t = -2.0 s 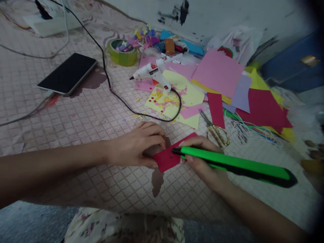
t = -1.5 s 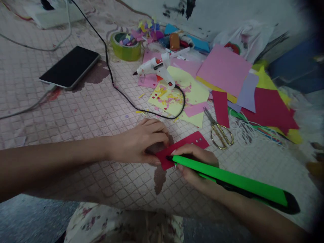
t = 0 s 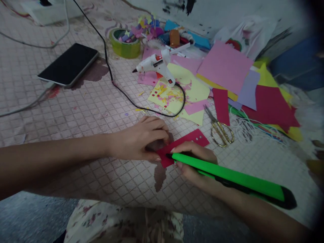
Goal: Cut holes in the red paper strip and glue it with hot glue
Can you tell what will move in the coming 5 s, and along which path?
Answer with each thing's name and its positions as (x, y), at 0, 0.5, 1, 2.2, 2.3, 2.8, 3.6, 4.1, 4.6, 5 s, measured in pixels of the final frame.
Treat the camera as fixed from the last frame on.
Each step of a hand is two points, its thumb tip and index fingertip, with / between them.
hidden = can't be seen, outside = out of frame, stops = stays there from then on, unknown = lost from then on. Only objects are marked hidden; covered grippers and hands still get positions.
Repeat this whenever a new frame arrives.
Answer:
green and black utility knife: (231, 178) (231, 179) (232, 178) (232, 181) (232, 182) (237, 173) (232, 176) (232, 156) (230, 151) (230, 148)
left hand: (163, 160)/(168, 148) (163, 160)/(167, 148) (163, 160)/(167, 148) (163, 160)/(167, 148) (163, 160)/(167, 147) (163, 160)/(167, 147) (164, 160)/(168, 148) (163, 160)/(168, 148) (165, 159)/(168, 149) (169, 149)/(169, 144)
right hand: (179, 158)/(173, 157) (179, 160)/(172, 158) (181, 159)/(174, 159) (180, 160)/(172, 158) (181, 159)/(174, 158) (184, 157)/(179, 156) (182, 158)/(175, 159) (185, 151)/(182, 145) (187, 146)/(184, 140) (191, 143)/(189, 138)

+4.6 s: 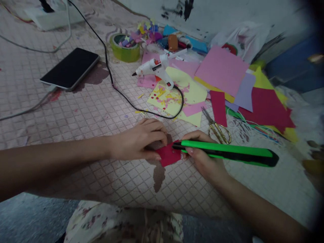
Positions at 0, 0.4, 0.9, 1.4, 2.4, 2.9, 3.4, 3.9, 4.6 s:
green and black utility knife: (226, 151) (226, 148) (234, 161) (252, 172) (237, 157) (234, 157) (224, 152) (223, 161) (219, 161)
red paper strip with holes: (179, 149) (178, 146) (177, 146) (179, 149) (181, 156) (179, 166) stops
left hand: (164, 160)/(167, 150) (168, 150)/(168, 145) (164, 148)/(168, 143) (159, 134)/(165, 142) (162, 161)/(167, 144) (159, 143)/(165, 140) (169, 191)/(180, 180) (165, 196)/(179, 182) (164, 198)/(178, 183)
right hand: (185, 147)/(182, 141) (189, 144)/(187, 139) (187, 151)/(185, 144) (196, 148)/(194, 142) (189, 143)/(186, 139) (188, 149)/(185, 143) (182, 142)/(179, 138) (177, 148)/(172, 144) (175, 148)/(170, 144)

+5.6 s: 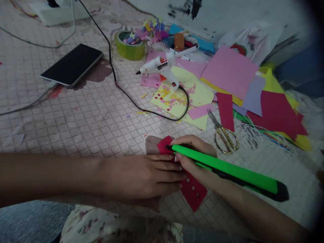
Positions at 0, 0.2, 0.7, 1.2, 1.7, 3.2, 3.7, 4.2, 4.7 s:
green and black utility knife: (227, 170) (232, 168) (226, 171) (230, 169) (231, 169) (231, 163) (229, 165) (229, 166) (232, 161)
red paper strip with holes: (184, 173) (184, 173) (184, 173) (184, 173) (184, 173) (183, 180) stops
left hand: (166, 206)/(182, 190) (166, 208)/(182, 189) (166, 209)/(181, 188) (165, 208)/(182, 190) (166, 207)/(182, 191) (159, 213)/(177, 197) (160, 211)/(178, 199) (162, 210)/(177, 197) (161, 211)/(178, 195)

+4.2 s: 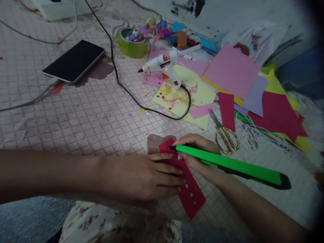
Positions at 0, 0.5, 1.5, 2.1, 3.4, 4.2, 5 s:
green and black utility knife: (230, 165) (233, 160) (227, 157) (228, 158) (227, 157) stops

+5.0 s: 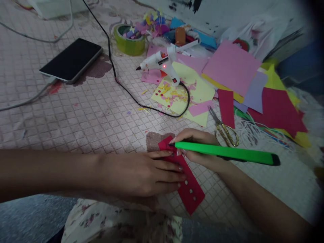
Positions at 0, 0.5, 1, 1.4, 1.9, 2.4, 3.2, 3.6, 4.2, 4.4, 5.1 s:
green and black utility knife: (224, 153) (224, 152) (224, 153) (225, 152) (224, 152) (235, 166) (231, 170) (233, 161) (235, 154) (234, 154) (238, 161)
left hand: (162, 208)/(181, 192) (162, 207)/(180, 192) (162, 204)/(179, 191) (162, 201)/(179, 192) (161, 206)/(179, 189) (160, 207)/(180, 190) (162, 205)/(181, 191) (162, 209)/(180, 188) (170, 154)/(171, 150) (168, 149)/(170, 147) (165, 133)/(166, 137)
right hand: (181, 150)/(173, 144) (180, 151)/(173, 144) (179, 150)/(174, 144) (179, 149)/(174, 144) (180, 150)/(174, 145) (186, 151)/(178, 146) (182, 153)/(175, 146) (183, 147)/(178, 143) (187, 140)/(185, 136) (187, 140)/(185, 137) (189, 141)/(188, 136)

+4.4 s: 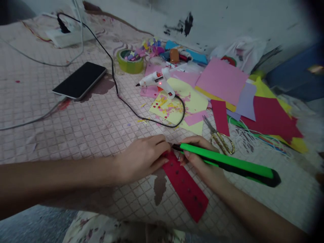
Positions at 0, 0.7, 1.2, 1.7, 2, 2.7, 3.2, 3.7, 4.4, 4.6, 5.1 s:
green and black utility knife: (226, 163) (230, 169) (239, 168) (246, 173) (249, 177) (231, 189) (224, 182) (223, 184) (222, 174) (221, 176) (219, 171)
red paper strip with holes: (183, 184) (182, 179) (182, 178) (181, 171) (181, 157) (177, 145) stops
left hand: (166, 158)/(168, 156) (163, 143)/(164, 147) (168, 154)/(175, 147) (164, 167)/(167, 151) (164, 149)/(167, 148) (163, 158)/(170, 152) (163, 157)/(172, 153) (162, 156)/(174, 154) stops
right hand: (184, 150)/(182, 147) (185, 150)/(184, 146) (192, 149)/(192, 143) (194, 150)/(195, 143) (202, 153)/(204, 146) (181, 161)/(174, 158) (179, 159)/(172, 156) (179, 160)/(171, 157) (179, 156)/(173, 155) (177, 158)/(171, 156) (177, 157)/(170, 155)

